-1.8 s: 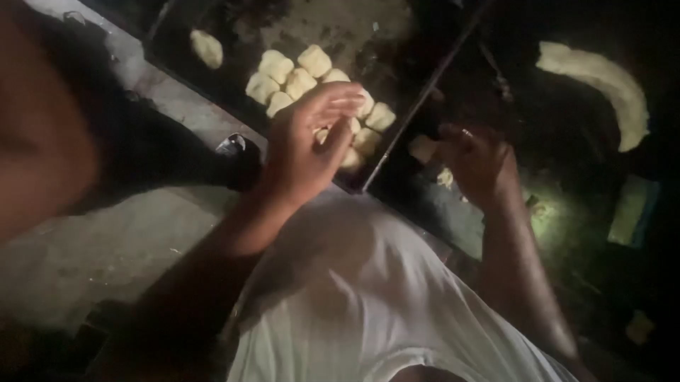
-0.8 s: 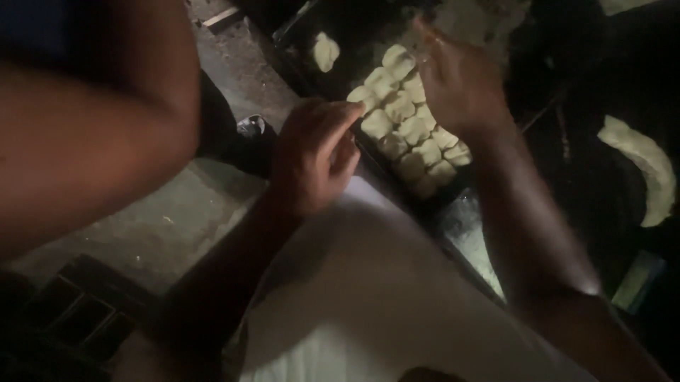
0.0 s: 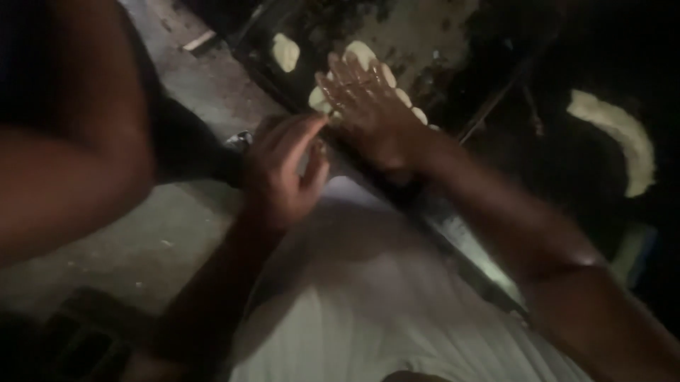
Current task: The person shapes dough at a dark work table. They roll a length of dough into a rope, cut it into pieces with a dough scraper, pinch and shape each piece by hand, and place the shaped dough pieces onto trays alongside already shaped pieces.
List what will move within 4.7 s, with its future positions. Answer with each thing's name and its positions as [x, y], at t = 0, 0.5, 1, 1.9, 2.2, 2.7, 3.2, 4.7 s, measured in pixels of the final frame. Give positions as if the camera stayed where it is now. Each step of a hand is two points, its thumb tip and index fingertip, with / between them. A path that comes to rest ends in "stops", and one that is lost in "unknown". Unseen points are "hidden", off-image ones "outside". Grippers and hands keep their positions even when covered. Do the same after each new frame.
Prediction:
small dough piece: hidden hidden hidden [628, 325] [579, 271] [514, 179] [498, 178] [483, 176]
left hand: [316, 146]/[322, 113] [329, 148]/[332, 121] [369, 168]/[383, 145] [468, 178]/[483, 171] [487, 217]/[498, 198] [483, 170]/[489, 170] [486, 195]/[481, 185] [471, 165]/[473, 179]
right hand: [332, 128]/[320, 76] [377, 83]/[362, 102] [361, 122]/[353, 120] [642, 343]/[650, 336] [578, 278]/[589, 277] [470, 212]/[494, 190] [506, 172]/[507, 157] [457, 190]/[474, 186]

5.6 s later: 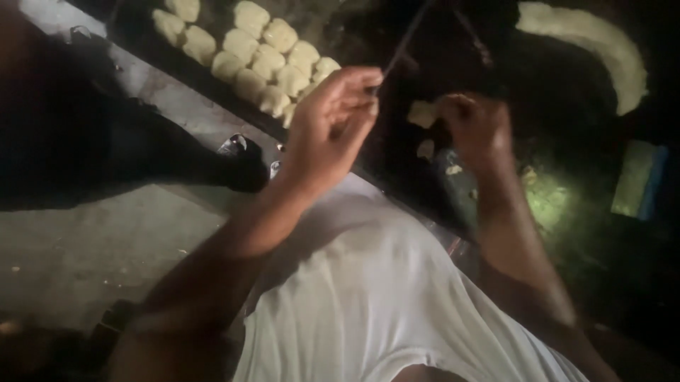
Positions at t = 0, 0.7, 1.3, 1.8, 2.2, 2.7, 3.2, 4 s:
small dough piece: [423, 114] [418, 90] hidden hidden hidden [372, 76] stops
long dough strip: [601, 38] [601, 38] [601, 38] [601, 38] [571, 46] [654, 92] [609, 230] [662, 268]
left hand: [375, 104]/[376, 74] [349, 92]/[348, 68] [381, 68]/[392, 51] [349, 67]/[359, 51] [390, 73]/[414, 28] [452, 101]/[466, 48] [475, 204]/[466, 197] [500, 240]/[491, 237]
right hand: [445, 104]/[440, 101] [431, 93]/[449, 70] [485, 146]/[485, 134] [513, 166]/[520, 154] [601, 85]/[614, 81] [668, 119]/outside [601, 252]/[612, 245] [604, 271]/[588, 247]

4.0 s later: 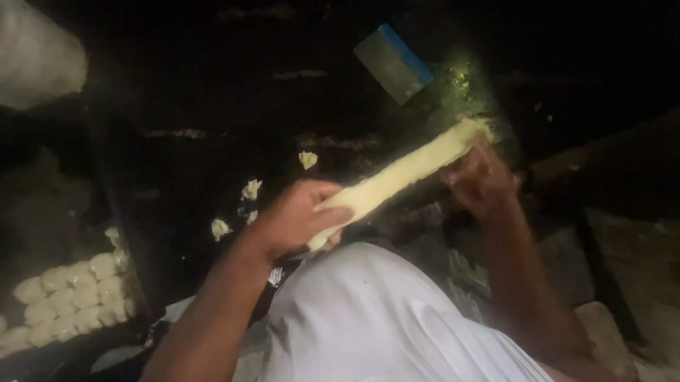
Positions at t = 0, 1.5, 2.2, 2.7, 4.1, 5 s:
long dough strip: [402, 175] [369, 184] [427, 142] [405, 142] [476, 127] [448, 123]
left hand: [351, 214]/[356, 210] [275, 223]/[276, 224] [355, 181]/[353, 188] [341, 184]/[343, 191] [392, 162]/[386, 152] [359, 167]/[349, 161]
right hand: [492, 135]/[461, 128] [488, 146]/[487, 139] [535, 108]/[535, 106] [485, 120]/[474, 113] [454, 148]/[451, 121] [373, 189]/[368, 152]

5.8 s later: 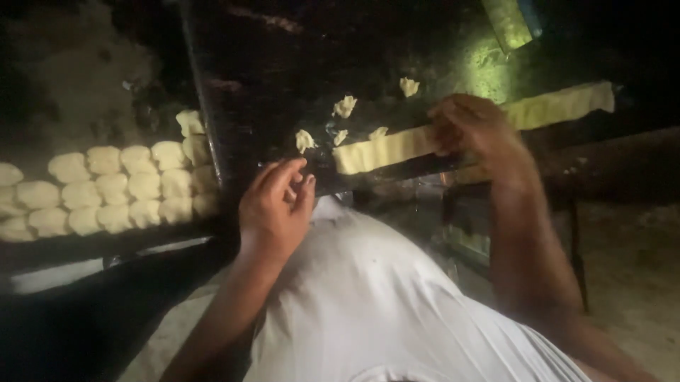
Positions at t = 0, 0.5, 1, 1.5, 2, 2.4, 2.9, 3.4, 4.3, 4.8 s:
blue-handled dough scraper: [512, 21] [500, 1] [416, 155] [427, 170] [527, 131] [540, 119] outside [576, 44] [524, 77] [524, 77]
small dough piece: hidden hidden hidden [346, 169] [346, 169] [346, 169] [346, 169] [346, 169] [310, 163] [301, 159]
small pale lump of filling: [344, 106] [344, 106] [344, 106] [344, 106] [344, 106] [344, 106] [344, 106] [344, 106] [344, 106] [327, 129]
left hand: [310, 180]/[301, 160] [303, 188]/[293, 168] [322, 186]/[315, 168] [320, 184]/[318, 172] [324, 177]/[319, 159] [328, 169]/[321, 153] [312, 163]/[306, 152] [311, 173]/[299, 148] [314, 171]/[316, 161] [300, 167]/[295, 144]
right hand: [445, 108]/[432, 117] [485, 34]/outside [433, 136]/[437, 99] [430, 162]/[447, 121] [508, 114]/[518, 95] [560, 99]/[571, 85] [674, 95]/outside [592, 18]/outside [335, 187]/[325, 174] [352, 140]/[348, 133]

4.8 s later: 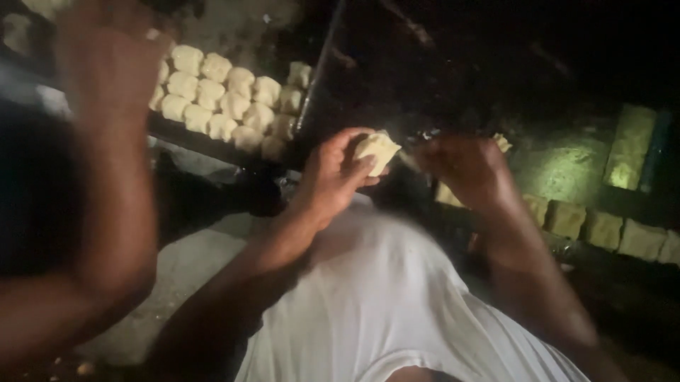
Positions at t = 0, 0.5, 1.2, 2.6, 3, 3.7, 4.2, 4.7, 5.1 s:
small dough piece: [376, 152] [399, 161] [417, 163] [362, 130] [364, 157] [314, 75] [325, 68] [339, 59] [339, 59]
small dough piece: [447, 194] [447, 194] [447, 194] [447, 194] [447, 194] [447, 194] [447, 194] [460, 191] [381, 143]
small pale lump of filling: [414, 135] [403, 143] hidden hidden hidden hidden hidden hidden hidden
left hand: [370, 158]/[374, 138] [406, 159]/[417, 148] [419, 174]/[407, 165] [346, 123]/[325, 73] [293, 126]/[289, 99] [348, 80]/[342, 55] [335, 54]/[334, 47] [414, 185]/[419, 159] [368, 149]/[369, 135]
right hand: [423, 158]/[420, 150] [416, 148]/[420, 142] [426, 156]/[425, 138] [382, 113]/[383, 104] [389, 145]/[388, 123] [463, 107]/[459, 95] [511, 155]/[507, 148] [464, 208]/[462, 197] [464, 174]/[461, 169]

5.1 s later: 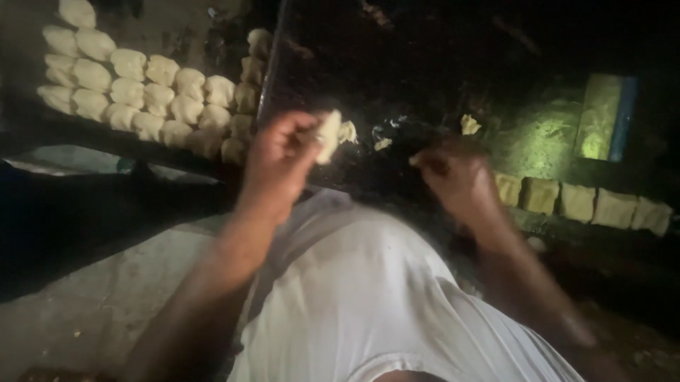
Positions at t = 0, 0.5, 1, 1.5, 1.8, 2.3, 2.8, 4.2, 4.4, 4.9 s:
small dough piece: [327, 136] [355, 149] [384, 156] [388, 146] [391, 148] [373, 138] [392, 149] [286, 61] [258, 73] [273, 69]
small pale lump of filling: [470, 124] [403, 163] [390, 138] hidden hidden hidden hidden hidden hidden hidden
left hand: [323, 142]/[323, 126] [355, 156]/[350, 100] [390, 150]/[397, 145] [386, 151]/[389, 136] [397, 159]/[379, 103] [379, 134]/[381, 111] [377, 144]/[354, 91] [275, 141]/[265, 116] [267, 137]/[255, 115] [260, 65]/[271, 61]
right hand: [427, 157]/[424, 152] [425, 162]/[421, 149] [407, 130]/[409, 121] [406, 129]/[408, 112] [408, 133]/[413, 116] [405, 152]/[405, 154] [406, 148]/[403, 134] [289, 83]/[296, 72] [311, 120]/[304, 111] [407, 146]/[405, 142]

